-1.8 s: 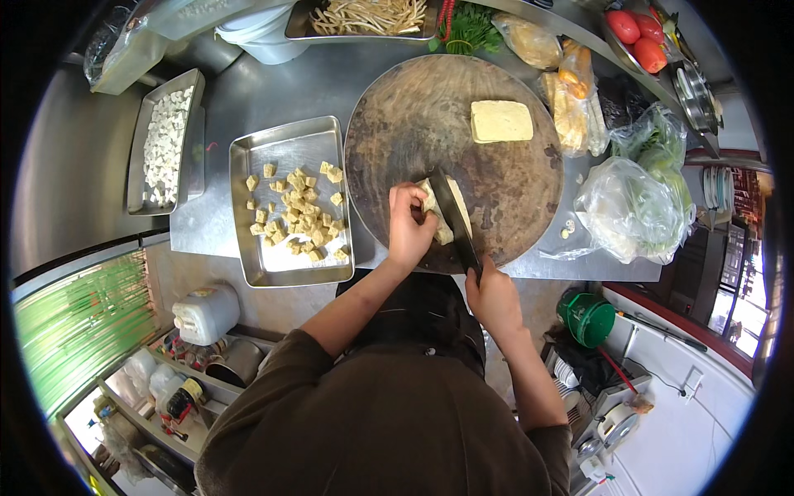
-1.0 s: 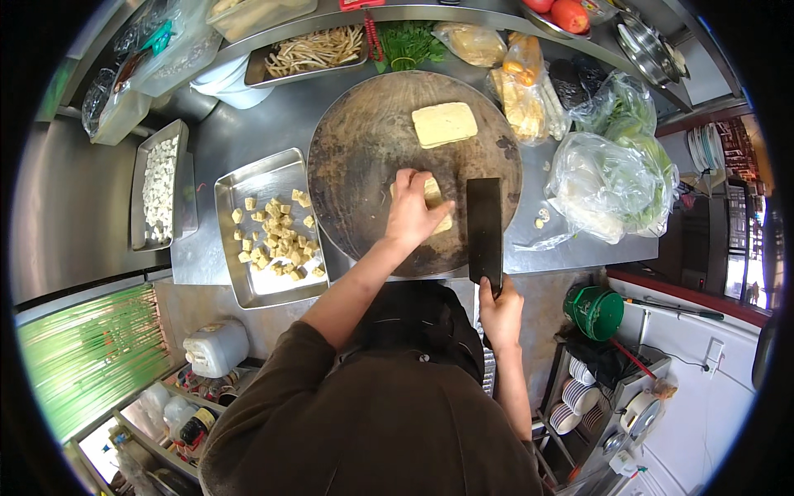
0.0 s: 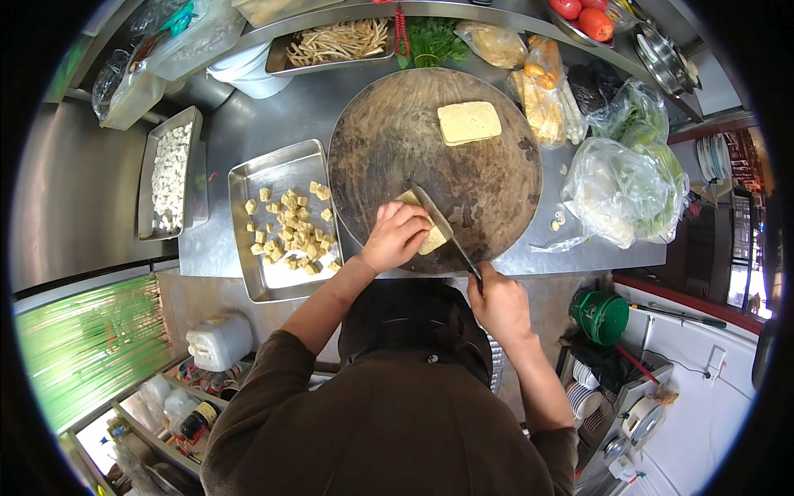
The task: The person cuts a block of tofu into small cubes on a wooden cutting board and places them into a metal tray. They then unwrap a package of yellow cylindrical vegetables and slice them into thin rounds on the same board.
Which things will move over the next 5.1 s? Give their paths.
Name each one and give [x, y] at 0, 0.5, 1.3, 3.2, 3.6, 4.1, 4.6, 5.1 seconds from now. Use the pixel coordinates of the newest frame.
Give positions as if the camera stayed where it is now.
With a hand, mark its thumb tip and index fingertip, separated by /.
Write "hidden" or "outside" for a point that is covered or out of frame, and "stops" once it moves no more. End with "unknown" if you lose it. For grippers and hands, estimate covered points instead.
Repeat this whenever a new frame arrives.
cleaver with wooden handle: [443, 227] [428, 207] [424, 217] [500, 245] [491, 233] [473, 227] [441, 210] [444, 202]
pale yellow tofu block: [424, 223] [425, 220] [427, 218] [431, 212] [410, 201] [422, 210] stops
left hand: [424, 235]/[426, 230] [425, 237]/[429, 233] [423, 238]/[422, 234] [401, 226]/[452, 200] [418, 216]/[412, 170] [422, 243]/[416, 202] [426, 230]/[424, 214] [416, 234]/[414, 214]
right hand: [473, 278]/[483, 277] [454, 250]/[465, 247] [450, 259]/[461, 257] [484, 295]/[484, 295] [482, 287]/[484, 287] [482, 280]/[488, 285] [462, 251]/[475, 257] [468, 249]/[479, 250]

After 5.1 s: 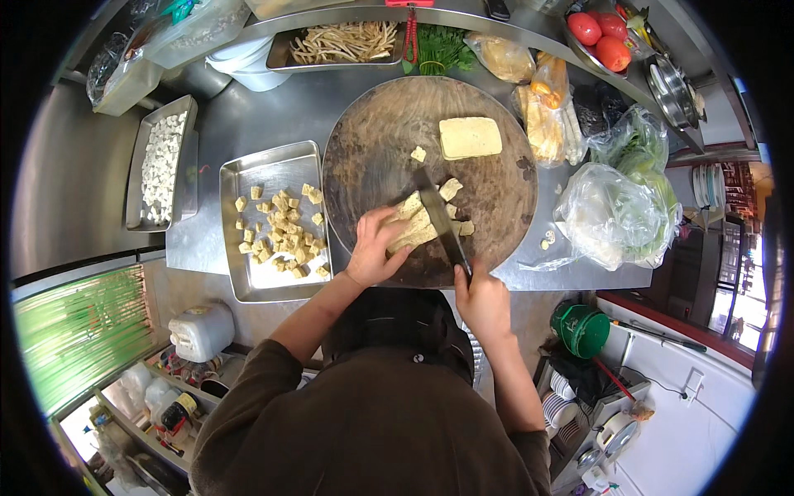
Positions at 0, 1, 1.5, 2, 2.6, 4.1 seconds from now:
cleaver with wooden handle: [439, 218] [419, 226] [414, 225] [422, 212] [397, 222] [373, 222]
pale yellow tofu block: [416, 221] [415, 223] [414, 224] [414, 224] [425, 219] [352, 218]
left hand: [408, 247]/[407, 227] [402, 248]/[400, 236] [398, 247]/[396, 237] [394, 246]/[394, 239] [394, 242]/[393, 237] [354, 218]/[338, 196]
right hand: [459, 267]/[470, 269] [438, 270]/[450, 272] [439, 275]/[451, 275] [435, 256]/[447, 258] [420, 265]/[432, 269] [372, 268]/[376, 271]

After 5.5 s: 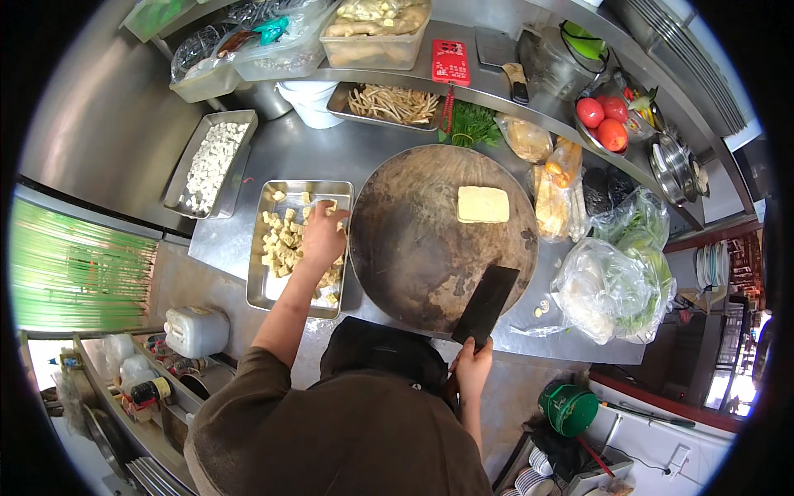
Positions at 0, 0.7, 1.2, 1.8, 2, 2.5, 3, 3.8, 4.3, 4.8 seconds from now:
cleaver with wooden handle: [486, 304] [479, 299] [480, 297] [427, 284] [433, 291] [425, 276] [428, 287] [500, 342] [500, 365] [486, 322]
pale yellow tofu block: [483, 205] [466, 224] [417, 274] [424, 279] [423, 277] [419, 284] [423, 281] [439, 278] [421, 276] [412, 273]
left hand: [342, 229]/[352, 213] [473, 227]/[472, 191] [420, 269]/[407, 250] [413, 281]/[414, 274] [414, 283]/[412, 275] [413, 284]/[410, 277] [413, 286]/[410, 279] [419, 278]/[433, 270] [412, 270]/[430, 264] [417, 271]/[395, 247]
right hand: [469, 336]/[472, 338] [464, 334]/[469, 334] [467, 338]/[471, 339] [449, 335]/[456, 327] [456, 338]/[463, 328] [442, 314]/[450, 309] [441, 324]/[450, 322] [481, 374]/[476, 384] [476, 393]/[472, 394] [471, 359]/[469, 363]

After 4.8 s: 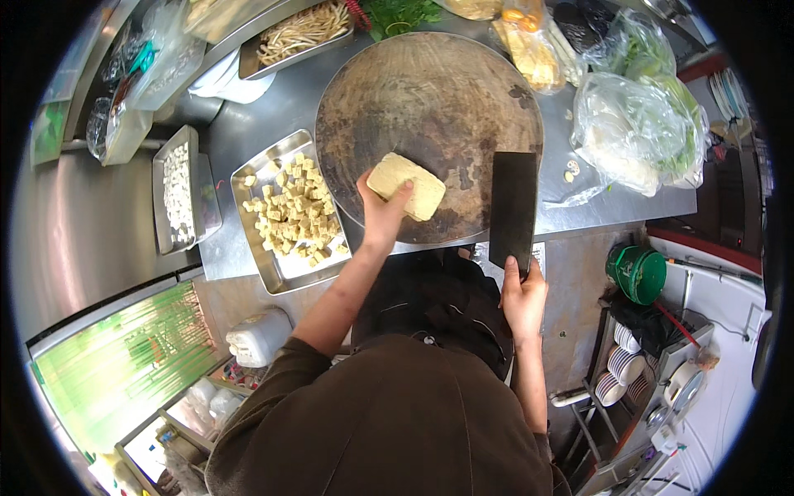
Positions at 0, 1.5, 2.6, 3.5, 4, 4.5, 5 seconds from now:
cleaver with wooden handle: [512, 210] [418, 159] [407, 180] [470, 170] [499, 197] [439, 172] [440, 150]
pale yellow tofu block: [407, 187] [407, 190] [412, 178] [416, 179] [415, 168] [412, 171] [409, 173]
left hand: [411, 183]/[379, 168] [413, 207]/[416, 201] [404, 205]/[400, 199] [400, 218]/[422, 173] [418, 194]/[414, 150] [419, 198]/[414, 167] [414, 200]/[410, 173]
right hand: [510, 258]/[511, 262] [443, 201]/[458, 203] [441, 221]/[457, 219] [475, 224]/[486, 225] [498, 245]/[502, 251] [462, 217]/[478, 222] [461, 194]/[475, 193]

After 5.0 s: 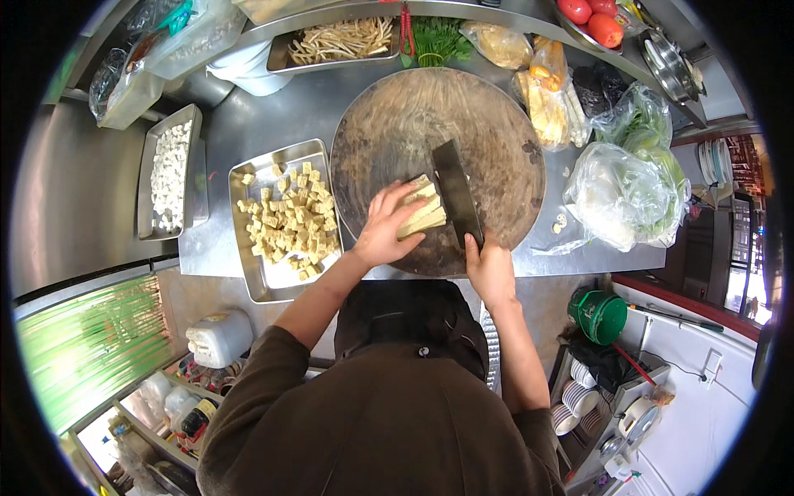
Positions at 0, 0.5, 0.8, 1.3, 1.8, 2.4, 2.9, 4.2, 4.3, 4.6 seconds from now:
cleaver with wooden handle: [455, 191] [428, 189] [450, 190] [423, 188] [425, 214] [419, 214] [444, 196] [367, 217] [355, 211] [349, 172]
pale yellow tofu block: [421, 207] [420, 205] [416, 205] [426, 206] [432, 206] [435, 202] [418, 203] [344, 206] [331, 206] [293, 207]
left hand: [420, 233]/[422, 207] [414, 229]/[414, 218] [414, 226]/[411, 211] [415, 231]/[413, 219] [404, 231]/[403, 219] [402, 225]/[398, 218] [403, 224]/[401, 213] [352, 210]/[338, 197] [333, 209]/[317, 196] [279, 213]/[268, 199]
right hand: [468, 236]/[479, 236] [445, 231]/[460, 230] [462, 241]/[475, 237] [439, 228]/[454, 227] [443, 257]/[458, 257] [439, 260]/[454, 258] [451, 238]/[456, 244] [373, 253]/[378, 257] [361, 251]/[367, 254] [361, 219]/[370, 215]

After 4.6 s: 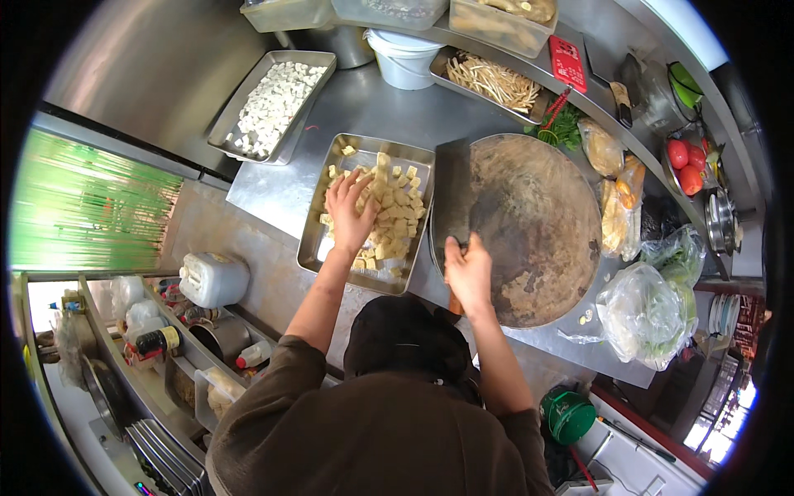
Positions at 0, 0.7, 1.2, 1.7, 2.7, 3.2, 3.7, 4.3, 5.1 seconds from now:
cleaver with wooden handle: [452, 195] [522, 250] [516, 244] hidden hidden [512, 250] stops
metal tray of yellow tofu cubes: [367, 213] [378, 211] [358, 224] [148, 389] [157, 483] hidden hidden hidden hidden
left hand: [371, 197]/[368, 180] [354, 263]/[350, 260] [351, 300]/[350, 287] [195, 418]/[186, 403] [158, 487]/[153, 471] [143, 452]/[140, 439] [330, 278]/[335, 273] [380, 287]/[385, 283] [407, 307]/[411, 305]
right hand: [450, 240]/[454, 240] [506, 299]/[527, 282] [520, 274]/[538, 255] [431, 242]/[432, 219] [372, 243]/[374, 218] [363, 254]/[359, 232] [439, 324]/[456, 308] [562, 289]/[574, 283] [617, 203]/[622, 211]

